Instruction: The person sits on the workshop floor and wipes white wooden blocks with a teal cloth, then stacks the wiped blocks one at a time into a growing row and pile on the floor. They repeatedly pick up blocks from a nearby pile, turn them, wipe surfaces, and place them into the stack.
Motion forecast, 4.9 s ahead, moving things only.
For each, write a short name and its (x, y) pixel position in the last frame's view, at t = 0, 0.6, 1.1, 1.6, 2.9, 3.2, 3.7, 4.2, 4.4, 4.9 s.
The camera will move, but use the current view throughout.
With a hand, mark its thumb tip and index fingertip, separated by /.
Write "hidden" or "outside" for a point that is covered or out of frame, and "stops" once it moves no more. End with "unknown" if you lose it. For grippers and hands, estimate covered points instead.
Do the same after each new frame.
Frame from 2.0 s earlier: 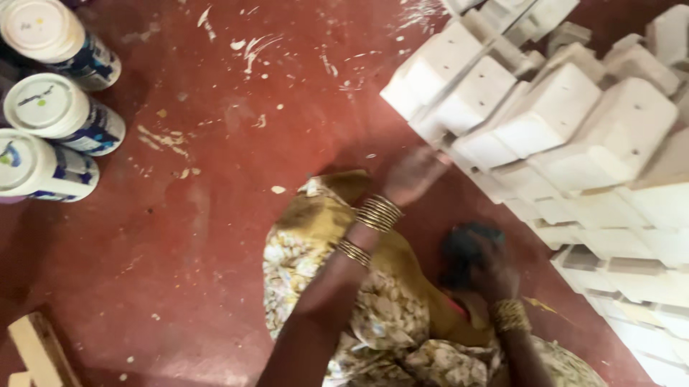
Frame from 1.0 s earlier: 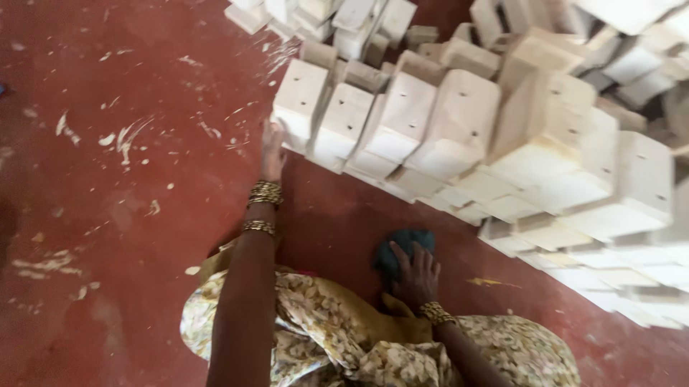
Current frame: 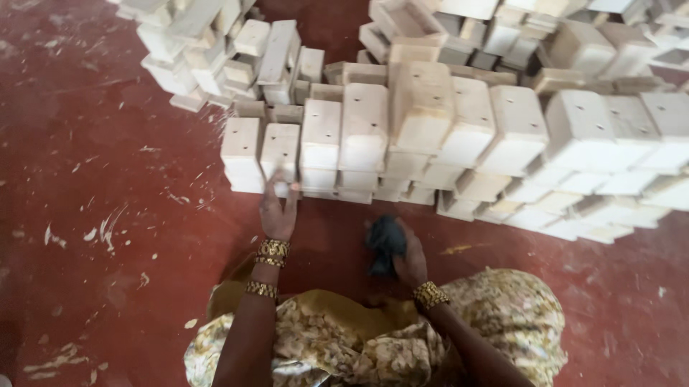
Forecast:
teal cloth: (384, 243) (396, 262) (446, 289) (419, 243) (461, 238) (453, 238) (453, 241) (460, 240) (452, 239) (432, 261)
left hand: (298, 184)/(281, 170) (371, 255)/(397, 229) (422, 270)/(448, 226) (428, 225)/(472, 231) (602, 156)/(558, 95) (583, 151)/(545, 90) (590, 143)/(541, 84) (481, 230)/(454, 187) (370, 225)/(340, 198) (286, 180)/(235, 180)
right hand: (391, 250)/(392, 222) (445, 242)/(390, 241) (426, 215)/(420, 186) (447, 227)/(424, 221) (493, 221)/(473, 216) (485, 219)/(466, 215) (482, 220)/(464, 217) (486, 218)/(470, 216) (478, 227)/(471, 222) (441, 240)/(451, 234)

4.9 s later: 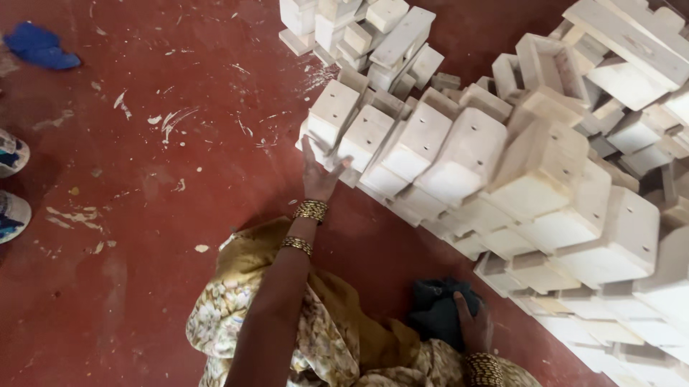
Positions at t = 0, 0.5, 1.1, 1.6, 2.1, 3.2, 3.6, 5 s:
teal cloth: (439, 310) (433, 310) (413, 301) (424, 296) (415, 292) (421, 301) (414, 298) (415, 295)
white wooden block with two holes: (672, 274) (672, 274) (672, 274) (651, 244) (687, 145) (378, 112) (381, 119) (381, 119)
left hand: (350, 163)/(303, 137) (349, 160)/(311, 130) (595, 285)/(584, 230) (681, 272)/(660, 192) (688, 94)/(665, 89) (384, 120)/(370, 88) (488, 133)/(484, 87) outside/(640, 171)
right hand: (460, 295)/(470, 294) (450, 291)/(468, 292) (418, 276)/(435, 266) (413, 279)/(429, 265) (416, 278)/(434, 271) (426, 287)/(445, 281) (415, 280)/(433, 277) (414, 284)/(431, 274)

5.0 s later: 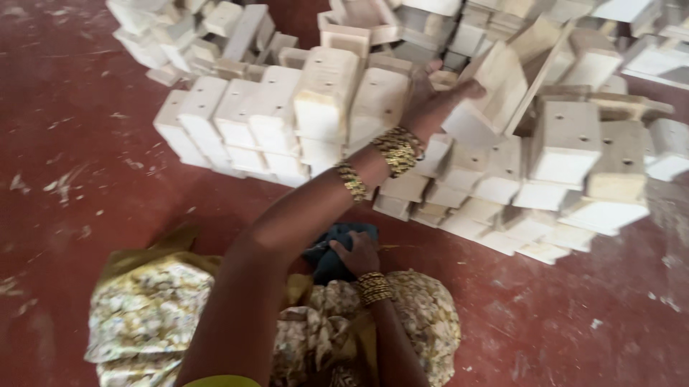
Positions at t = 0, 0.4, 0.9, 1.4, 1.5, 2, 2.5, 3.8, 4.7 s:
teal cloth: (337, 252) (344, 251) (359, 257) (364, 262) (362, 261) (340, 252) (313, 257) (290, 239) (291, 241)
off-white wooden block with two holes: (490, 91) (217, 40) (157, 80) (166, 93) stops
bright white wooden block with two holes: (567, 138) (567, 138) (567, 138) (567, 138) (567, 138) (567, 138) (567, 138) (524, 121) (490, 119)
tan wooden block with two holes: (619, 159) (619, 159) (619, 159) (619, 159) (619, 159) (619, 159) (619, 159) (619, 159) (596, 152)
left hand: (477, 88)/(437, 63) (205, 51)/(147, 19) (190, 94)/(137, 64) (151, 85)/(161, 78) (151, 87)/(162, 81) (193, 175)/(201, 166) (316, 240)/(321, 233) (284, 213)/(289, 195) (279, 214)/(287, 201)
right hand: (329, 241)/(349, 228) (338, 241)/(355, 229) (357, 244)/(375, 235) (359, 246)/(380, 237) (357, 245)/(376, 235) (344, 235)/(359, 228) (335, 243)/(323, 235) (517, 129)/(565, 104) (599, 179)/(631, 150)

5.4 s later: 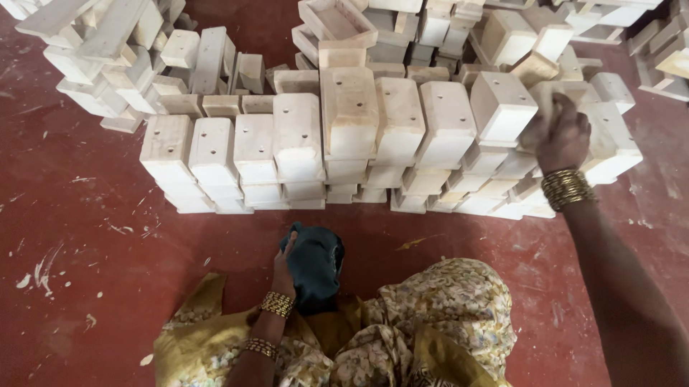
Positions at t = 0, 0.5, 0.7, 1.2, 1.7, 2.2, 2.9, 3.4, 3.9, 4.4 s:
teal cloth: (314, 266) (314, 268) (317, 268) (318, 264) (316, 265) (314, 267) (315, 256) (308, 252) (308, 247) hidden
tan wooden block with two holes: (547, 110) (564, 103) (565, 107) (535, 121) (537, 130) stops
yellow-stained wooden block with two holes: (350, 109) (350, 109) (350, 109) (350, 109) (350, 109) (350, 109) (350, 109) (357, 105) (368, 131) (391, 249)
left hand: (299, 242)/(301, 222) (294, 242)/(301, 232) (296, 243)/(303, 233) (303, 238)/(307, 225) (308, 244)/(306, 222) (302, 243)/(301, 225) (284, 227)/(312, 224) (273, 225)/(301, 215) (278, 222)/(302, 212) unknown
right hand: (541, 112)/(556, 94) (584, 97)/(591, 85) (556, 114)/(569, 95) (542, 114)/(549, 101) (552, 153)/(582, 128) (583, 151)/(595, 138) (338, 191)/(326, 201) (345, 115)/(385, 51) (370, 138)/(415, 91) (405, 272)/(424, 219)

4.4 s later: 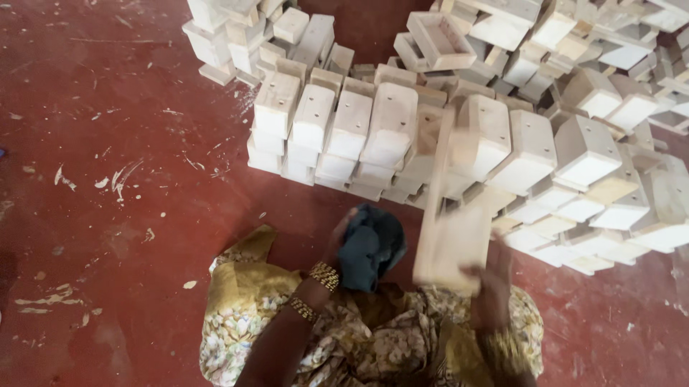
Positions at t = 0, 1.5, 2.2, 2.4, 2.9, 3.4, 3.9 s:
teal cloth: hidden (351, 233) (362, 235) (382, 257) (365, 240) (466, 246) (595, 368)
yellow-stained wooden block with two holes: (454, 245) (445, 110) (448, 125) stops
right hand: (463, 269)/(486, 230) (434, 110)/(463, 76) (392, 201)/(368, 200) (380, 229)/(349, 248) (359, 249)/(360, 214) (460, 283)/(438, 262) outside/(581, 357)

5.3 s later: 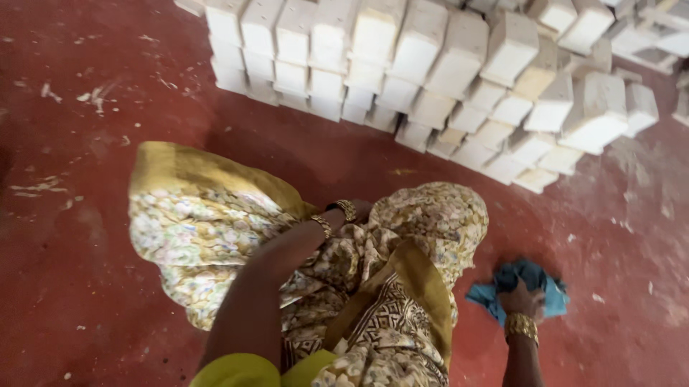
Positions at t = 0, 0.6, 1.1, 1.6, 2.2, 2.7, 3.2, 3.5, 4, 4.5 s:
teal cloth: (519, 290) (528, 254) (345, 166) (337, 160) (337, 160) (337, 160) (337, 160) (337, 160) (337, 160) hidden
white wooden block with two holes: (552, 102) (552, 102) (552, 102) (552, 102) (555, 94) (562, 96) (627, 88) (567, 96) (392, 94) (307, 99)
left hand: (381, 219)/(377, 221) (373, 210)/(369, 201) (355, 163)/(338, 154) (508, 122)/(530, 77) (517, 111)/(544, 68) (521, 108)/(545, 67) (526, 106)/(545, 73) (506, 111)/(520, 81) (409, 148)/(397, 96) (319, 139)/(320, 125)
right hand: (496, 279)/(516, 264) (519, 257)/(540, 237) (356, 185)/(356, 161) (503, 139)/(535, 133) (519, 132)/(552, 97) (533, 125)/(563, 104) (615, 129)/(662, 119) (559, 139)/(597, 134) (394, 153)/(418, 139) (303, 146)/(306, 124)

